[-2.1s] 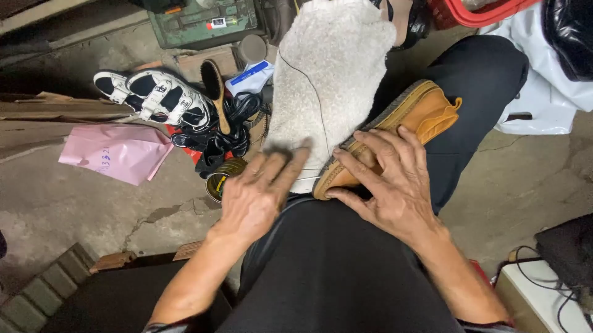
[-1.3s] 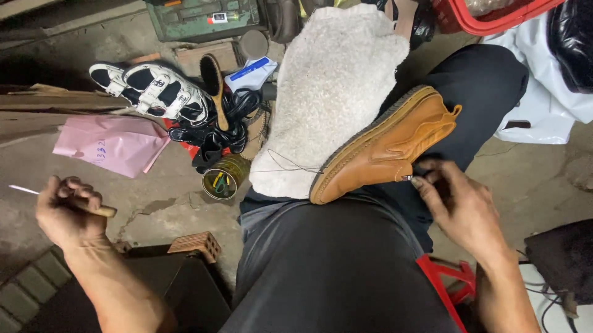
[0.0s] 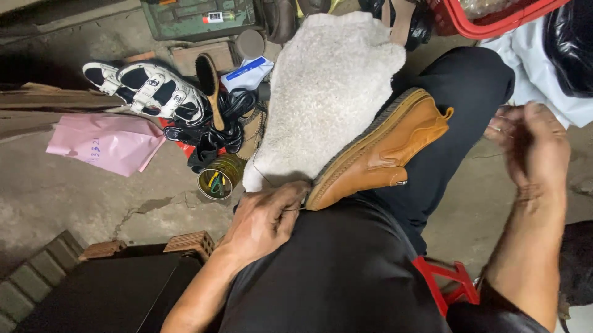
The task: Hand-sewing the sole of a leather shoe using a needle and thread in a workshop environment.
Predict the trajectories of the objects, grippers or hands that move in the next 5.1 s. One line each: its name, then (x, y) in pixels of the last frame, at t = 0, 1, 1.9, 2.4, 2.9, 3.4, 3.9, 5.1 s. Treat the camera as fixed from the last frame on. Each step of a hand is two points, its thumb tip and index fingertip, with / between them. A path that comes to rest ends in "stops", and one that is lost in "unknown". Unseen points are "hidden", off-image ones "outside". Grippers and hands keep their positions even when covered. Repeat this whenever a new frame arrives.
tan leather shoe: (382, 153) (382, 153) (378, 154) (386, 174) (391, 167) (390, 158) (397, 160) (400, 155)
wooden-handled sewing awl: (281, 209) (276, 220) (270, 215) (267, 211) (291, 196) (292, 180) (297, 187) hidden
black sewing thread: (262, 174) (257, 179) (256, 175) (285, 177) stops
left hand: (288, 205)/(305, 192) (288, 215)/(297, 198) (289, 193)/(298, 189) (268, 230)/(275, 204) (290, 210)/(302, 192) (278, 190)/(303, 176) (276, 203)/(307, 182) (260, 205)/(315, 174)
right hand: (528, 106)/(512, 119) (413, 175)/(402, 173) (400, 151)/(411, 165) (397, 200)/(381, 173) (399, 194)/(380, 169) (391, 190)/(366, 162) (390, 192)/(366, 166) (380, 181)/(351, 167)

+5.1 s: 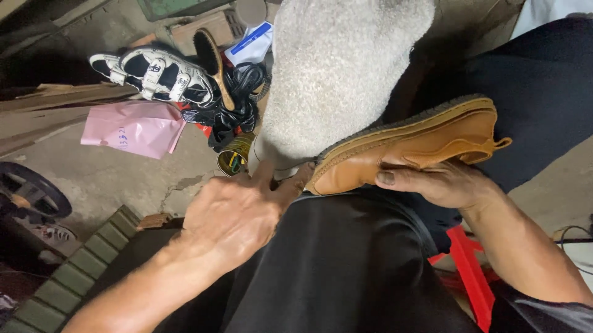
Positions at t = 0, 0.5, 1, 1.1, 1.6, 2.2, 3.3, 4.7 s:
tan leather shoe: (406, 146) (399, 141) (398, 151) (398, 151) (398, 151) (392, 156) (398, 154) (393, 152)
wooden-handled sewing awl: hidden hidden (286, 169) (288, 166) (288, 168) (284, 173) hidden (245, 162)
left hand: (247, 205)/(309, 167) (264, 204)/(312, 169) (245, 186)/(295, 171) (255, 184)/(296, 170) (238, 190)/(298, 178) (259, 187)/(297, 183) (286, 193)/(321, 185) (280, 194)/(277, 163)
right hand: (381, 178)/(351, 158) (371, 172)/(342, 157) outside outside (455, 211)/(457, 202) (272, 154)/(267, 140) (413, 142)/(433, 123) (404, 170)/(406, 156)

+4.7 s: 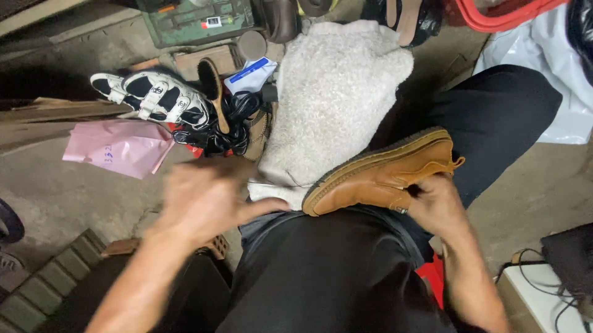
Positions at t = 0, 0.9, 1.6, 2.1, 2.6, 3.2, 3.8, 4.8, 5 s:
wooden-handled sewing awl: (255, 179) (279, 211) hidden hidden hidden (287, 221) (49, 237) (281, 216) (284, 225)
black sewing thread: (283, 183) (280, 186) (273, 196) (277, 187) (278, 190) (274, 179) (286, 182) (269, 175) (268, 176)
left hand: (288, 209)/(282, 181) (298, 227)/(289, 231) (205, 288)/(188, 278) (232, 211)/(187, 134) (216, 214)/(215, 201) (289, 199)/(303, 173) outside/(9, 258) (281, 211)/(303, 187) (285, 213)/(295, 216)
right hand: (391, 191)/(392, 179) (296, 217)/(318, 178) (406, 210)/(414, 186) (440, 209)/(441, 217) (429, 205)/(451, 231) (501, 179)/(499, 178) (425, 186)/(432, 202) (400, 184)/(406, 186) (409, 173)/(416, 171)

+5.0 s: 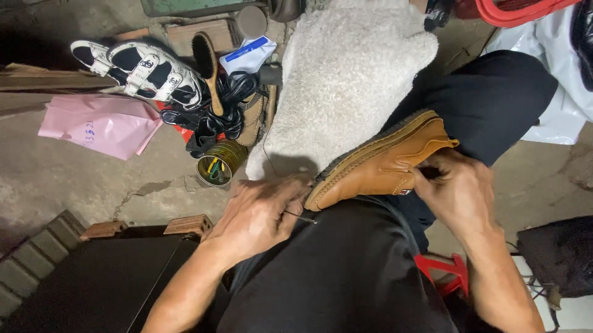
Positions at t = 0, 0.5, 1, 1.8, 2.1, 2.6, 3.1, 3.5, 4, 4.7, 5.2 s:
tan leather shoe: (380, 163) (381, 162) (431, 154) (453, 116) (445, 104) (457, 111) (457, 111) (456, 99) (463, 93) (407, 138) (407, 138)
wooden-handled sewing awl: (287, 213) (290, 213) (304, 215) (344, 189) (311, 166) (344, 184) (344, 183) (331, 161) (331, 148) (291, 160) (293, 160)
black sewing thread: (269, 161) (269, 161) (277, 170) (337, 147) (337, 147) (337, 147) (337, 147) (337, 147) (310, 153) (278, 160) (450, 184)
left hand: (289, 201)/(300, 204) (297, 193)/(311, 178) (341, 221)/(323, 195) (369, 186)/(346, 176) (314, 182)/(326, 161) (330, 199)/(352, 189) (326, 199)/(353, 189) (308, 187)/(342, 156) (273, 183)/(308, 152) (272, 175)/(303, 166) (273, 173)/(305, 161)
right hand: (413, 165)/(419, 164) (420, 162)/(435, 178) (400, 186)/(415, 166) (373, 169)/(423, 137) (374, 165)/(426, 122) (379, 164)/(440, 106) (374, 162)/(438, 108) (364, 157)/(402, 121) (368, 147)/(386, 140) (568, 208)/(560, 222) (459, 199)/(447, 190)

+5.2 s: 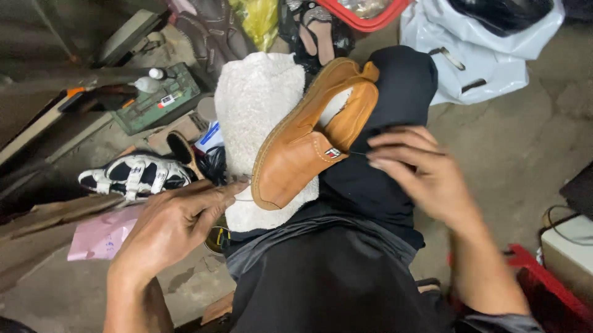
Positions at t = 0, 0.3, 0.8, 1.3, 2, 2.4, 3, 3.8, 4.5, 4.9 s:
tan leather shoe: (315, 134) (315, 134) (333, 141) (327, 167) (330, 164) (330, 165) (331, 173) (331, 166) (329, 162) (328, 169)
wooden-handled sewing awl: (232, 189) (233, 190) (236, 182) (242, 186) (250, 187) hidden hidden (202, 217) hidden hidden
black sewing thread: (359, 154) (381, 141) (261, 195) (263, 178) (263, 174) (267, 190) (260, 193) (257, 188) (231, 221) (234, 210)
left hand: (217, 204)/(244, 186) (229, 204)/(240, 195) (233, 192)/(253, 178) (245, 189)/(259, 188) (249, 190)/(267, 187) (244, 204)/(259, 211) (250, 215)/(223, 214) (228, 218)/(228, 212) (162, 270)/(165, 290) (121, 238)/(118, 241)
right hand: (379, 163)/(370, 161) (470, 135)/(460, 146) (269, 167)/(264, 163) (278, 130)/(282, 114) (300, 131)/(301, 117) (326, 179)/(321, 169) (336, 182)/(335, 180) (371, 166)/(372, 158) (267, 224)/(268, 177) (390, 164)/(388, 152)

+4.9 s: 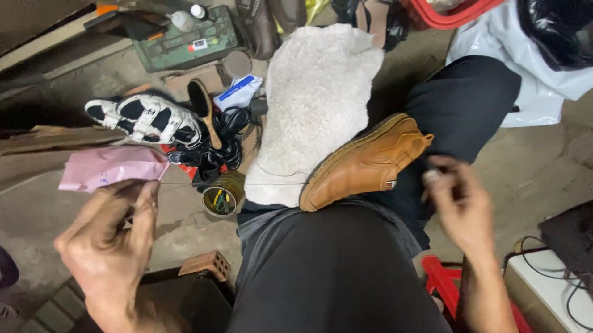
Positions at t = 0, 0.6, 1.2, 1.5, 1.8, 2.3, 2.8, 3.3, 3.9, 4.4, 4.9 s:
wooden-handled sewing awl: hidden (163, 183) (71, 282) (131, 284) (189, 258) (280, 217) (267, 215) hidden hidden (243, 210) (270, 224)
black sewing thread: (264, 182) (278, 177) (282, 175) (285, 175) (284, 177) (278, 173) (270, 177) (276, 201) (287, 189) (280, 183) (250, 183)
left hand: (151, 187)/(147, 189) (148, 164)/(156, 143) (109, 274)/(103, 265) (187, 268)/(182, 249) (258, 205)/(265, 192) (293, 200)/(278, 213) (262, 197)/(256, 211) (250, 219)/(258, 198) (38, 194)/(51, 201) (261, 202)/(264, 174) (277, 215)/(289, 197)
right hand: (431, 175)/(430, 162) (470, 177)/(472, 177) (474, 176)/(482, 208) (523, 163)/(496, 189) (583, 154)/(586, 168) (400, 159)/(392, 169) (382, 171)/(378, 184) (379, 182)/(376, 194) (401, 198)/(420, 223) (523, 236)/(522, 239) (389, 179)/(392, 181)

